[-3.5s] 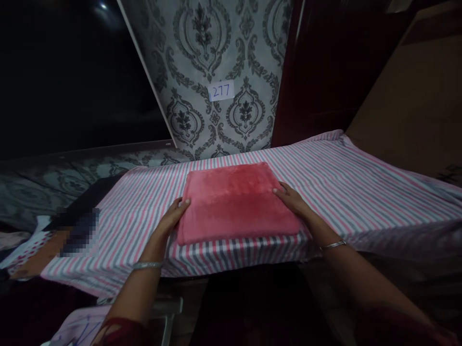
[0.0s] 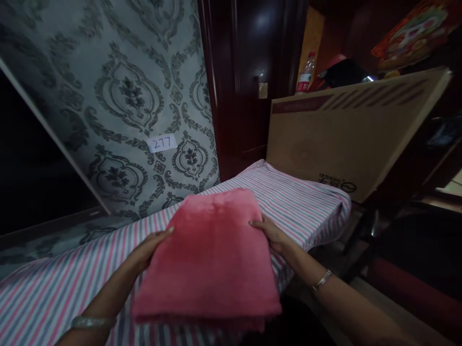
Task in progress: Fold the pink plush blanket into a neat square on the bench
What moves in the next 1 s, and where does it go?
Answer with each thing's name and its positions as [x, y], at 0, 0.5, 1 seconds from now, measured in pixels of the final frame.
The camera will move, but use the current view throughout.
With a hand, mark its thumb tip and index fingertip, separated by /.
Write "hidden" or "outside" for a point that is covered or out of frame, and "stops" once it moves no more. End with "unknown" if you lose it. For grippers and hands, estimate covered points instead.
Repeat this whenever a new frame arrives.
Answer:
folded pink plush blanket: [212, 254] [224, 225] [379, 220]
right hand: [250, 226]/[246, 216] [251, 234]/[255, 208] outside

